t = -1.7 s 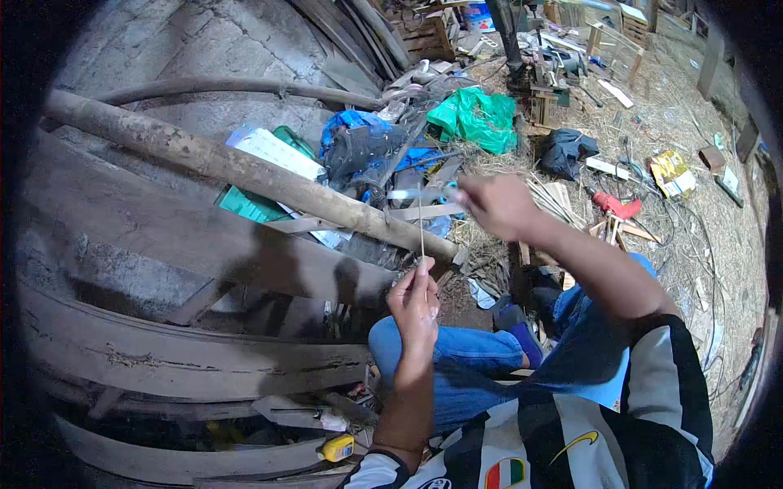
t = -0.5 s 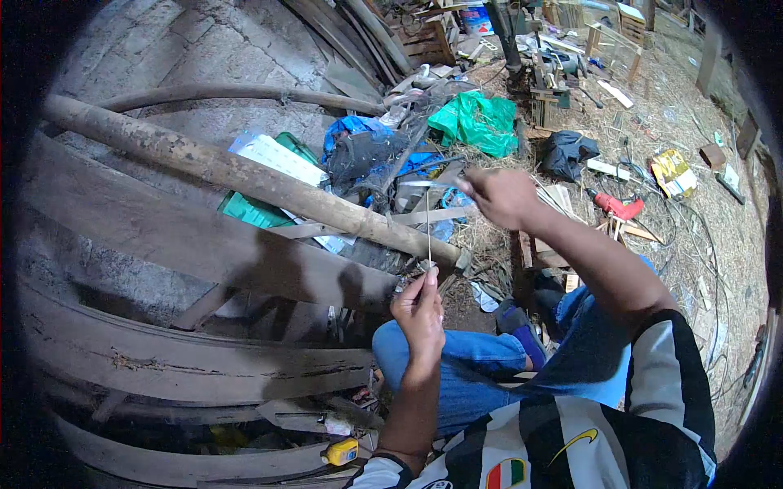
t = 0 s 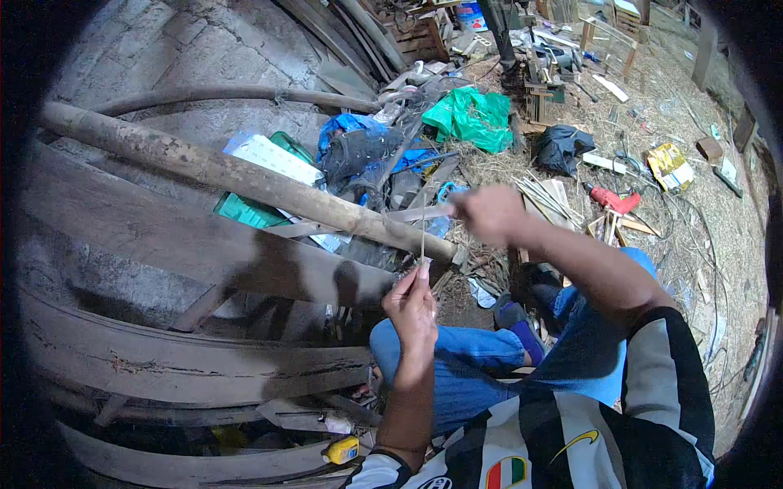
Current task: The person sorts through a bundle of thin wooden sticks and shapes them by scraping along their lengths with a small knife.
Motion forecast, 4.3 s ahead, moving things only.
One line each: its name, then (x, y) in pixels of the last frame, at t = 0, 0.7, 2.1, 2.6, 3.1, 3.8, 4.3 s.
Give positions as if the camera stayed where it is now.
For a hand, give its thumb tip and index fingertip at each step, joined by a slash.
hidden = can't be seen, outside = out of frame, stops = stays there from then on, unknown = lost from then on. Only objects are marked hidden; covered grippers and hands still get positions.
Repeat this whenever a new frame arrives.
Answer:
thin wooden stick: (423, 241) (448, 248) (427, 246) (436, 250) (421, 233) (421, 240) (419, 243)
small knife: (437, 211) (449, 184) (447, 193) (445, 203) (423, 244) (420, 250) (422, 259)
left hand: (423, 271)/(423, 263) (439, 280)/(450, 273) (416, 277)/(435, 276) (426, 274)/(444, 274) (418, 262)/(433, 262) (416, 268)/(430, 266) (415, 267)/(429, 266)
right hand: (453, 212)/(464, 209) (446, 193)/(457, 202) (454, 206)/(465, 202) (436, 210)/(445, 210) (442, 241)/(444, 230) (439, 252)/(444, 239) (444, 263)/(442, 250)

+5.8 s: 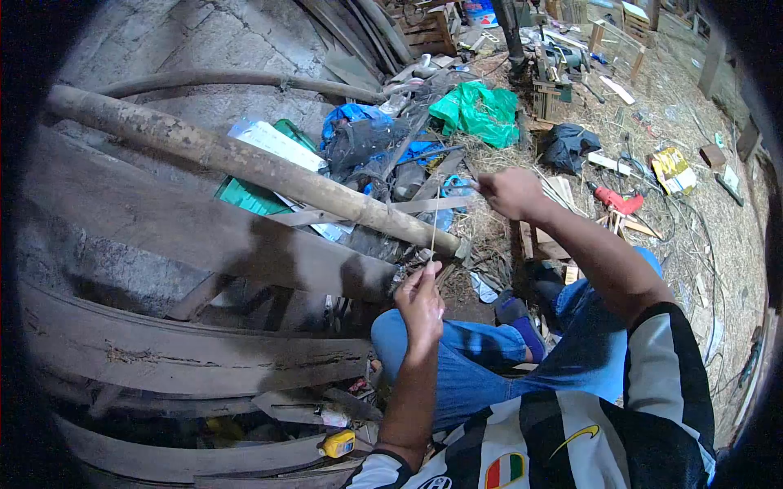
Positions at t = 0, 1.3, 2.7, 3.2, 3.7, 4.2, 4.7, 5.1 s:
thin wooden stick: (433, 242) (450, 253) (434, 237) (437, 239) (434, 233) (440, 245) (444, 245) (449, 246)
small knife: (471, 186) (445, 200) (453, 202) (474, 177) (436, 249) (437, 234) (454, 202) (453, 170)
left hand: (429, 264)/(438, 265) (440, 276)/(450, 273) (435, 262)/(439, 257) (439, 267)/(442, 265) (427, 256)/(445, 261) (428, 267)/(447, 269) (432, 267)/(448, 268) (436, 279)/(452, 282)
right hand: (482, 193)/(483, 188) (449, 221)/(454, 219) (465, 208)/(477, 206) (479, 181)/(484, 179) (454, 247)/(463, 241) (457, 226)/(469, 224) (465, 205)/(482, 207) (456, 191)/(460, 194)

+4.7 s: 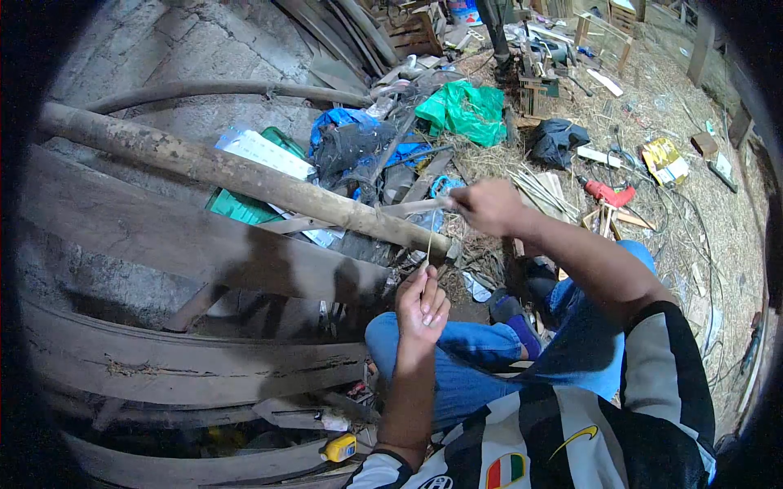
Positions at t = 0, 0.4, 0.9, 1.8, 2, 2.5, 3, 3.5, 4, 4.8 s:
thin wooden stick: (429, 248) (434, 249) (433, 255) (424, 262) (425, 262) (423, 258) (427, 259) (424, 268) (428, 264) (418, 267)
small knife: (438, 204) (435, 173) (437, 176) (421, 226) (438, 190) (420, 240) (418, 230) (447, 167) (431, 206) (420, 223)
left hand: (418, 270)/(434, 271) (423, 282)/(438, 285) (428, 257)/(443, 267) (415, 262)/(431, 258) (414, 262)/(431, 259) (413, 253)/(432, 254) (420, 258)/(436, 263) (418, 263)/(434, 270) (420, 257)/(438, 262) (409, 258)/(426, 263)
right hand: (449, 207)/(467, 208) (439, 193)/(444, 196) (445, 183)/(451, 191) (443, 218)/(447, 210) (447, 199)/(460, 197) (442, 240)/(445, 227) (439, 225)/(444, 217) (454, 175)/(463, 175) (449, 208)/(460, 203) (438, 224)/(447, 216)

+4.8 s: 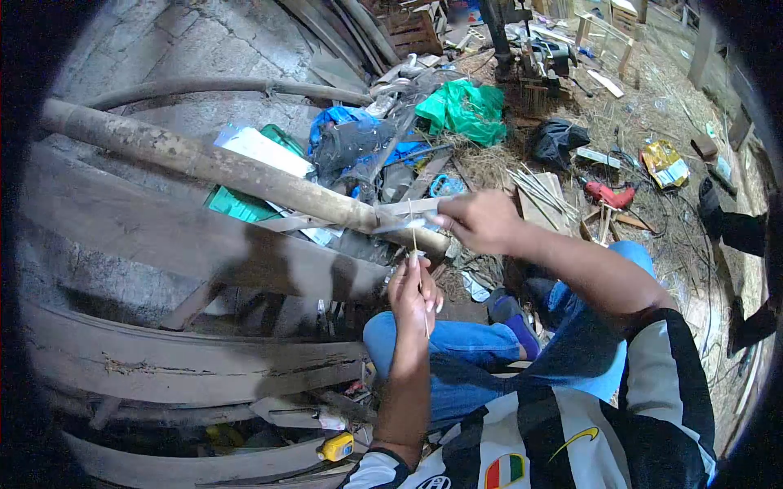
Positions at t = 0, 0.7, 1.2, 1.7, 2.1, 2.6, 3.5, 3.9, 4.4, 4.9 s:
small knife: (420, 222) (431, 192) (417, 225) (432, 211) (427, 208) (439, 191) (440, 198) (430, 215) (439, 182) (433, 203)
left hand: (408, 258)/(426, 263) (408, 253)/(429, 262) (412, 252)/(433, 261) (414, 259)/(433, 262) (410, 260)/(429, 265) (418, 253)/(432, 259) (411, 259)/(428, 265) (420, 253)/(437, 260) (413, 260)/(432, 260) (425, 256)/(442, 260)
right hand: (438, 224)/(447, 215) (444, 199)/(448, 195) (441, 225)/(446, 217) (453, 211)/(465, 206) (449, 208)/(461, 202) (448, 194)/(462, 192) (452, 197)/(460, 190) (447, 216)/(461, 210) (453, 187)/(470, 186) (450, 207)/(458, 198)

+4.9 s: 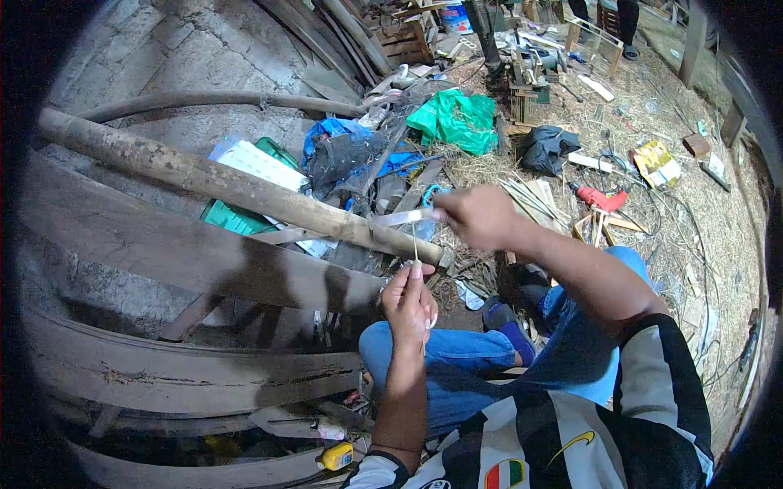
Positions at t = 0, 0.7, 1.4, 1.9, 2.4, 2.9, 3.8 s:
thin wooden stick: (417, 276) (418, 274) (424, 276) (425, 233) (412, 168) (385, 148) (458, 184)
small knife: (421, 215) (418, 217) (417, 185) (442, 135) (479, 101) (465, 162) (464, 113)
left hand: (414, 268)/(431, 271) (419, 268)/(428, 266) (427, 268)/(433, 266) (424, 257)/(422, 254) (358, 195)/(358, 190) (406, 151)/(422, 159) (457, 198)/(468, 204)
right hand: (438, 219)/(446, 209) (434, 222)/(444, 214) (422, 208)/(432, 207) (431, 161)/(434, 181) (467, 124)/(473, 147) (461, 182)/(466, 207) (455, 137)/(456, 153)

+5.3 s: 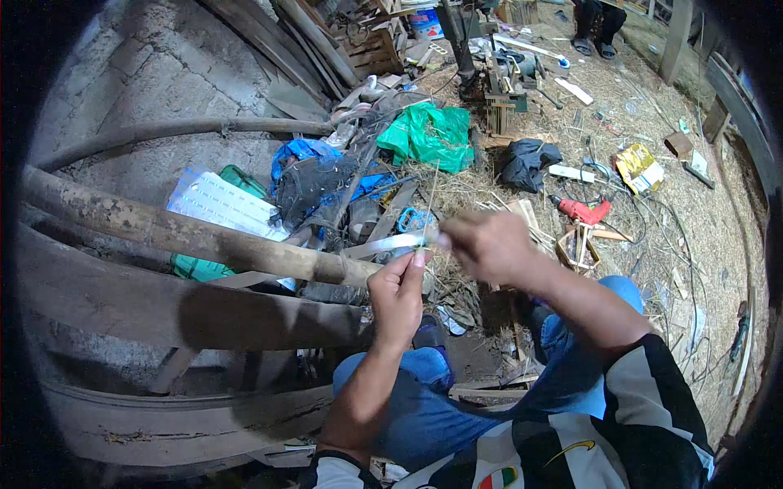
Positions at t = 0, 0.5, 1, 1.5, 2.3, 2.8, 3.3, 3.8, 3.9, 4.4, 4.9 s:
thin wooden stick: (426, 225) (429, 227) (422, 229) (421, 233) (435, 241) (452, 243) (439, 270) (428, 261) (425, 268) (423, 268) (433, 272)
small knife: (410, 240) (415, 238) (444, 208) (433, 205) (458, 192) (475, 155) (444, 196) (422, 247) (442, 209) (442, 215) (438, 228)
left hand: (421, 254)/(431, 253) (419, 261)/(427, 259) (418, 259)/(429, 257) (417, 262)/(425, 255) (427, 269)/(436, 263) (444, 273)/(452, 273) (439, 258)/(451, 264) (424, 262)/(437, 266) (424, 265)/(437, 269) (421, 254)/(434, 261) (434, 261)/(445, 269)
right hand: (449, 246)/(452, 233) (448, 240)/(453, 232) (461, 219)/(463, 209) (461, 219)/(468, 209) (467, 199)/(474, 200) (466, 185)/(470, 198) (455, 210)/(459, 212) (449, 243)/(459, 235) (455, 223)/(467, 220) (461, 218)/(473, 212) (458, 223)/(466, 215)

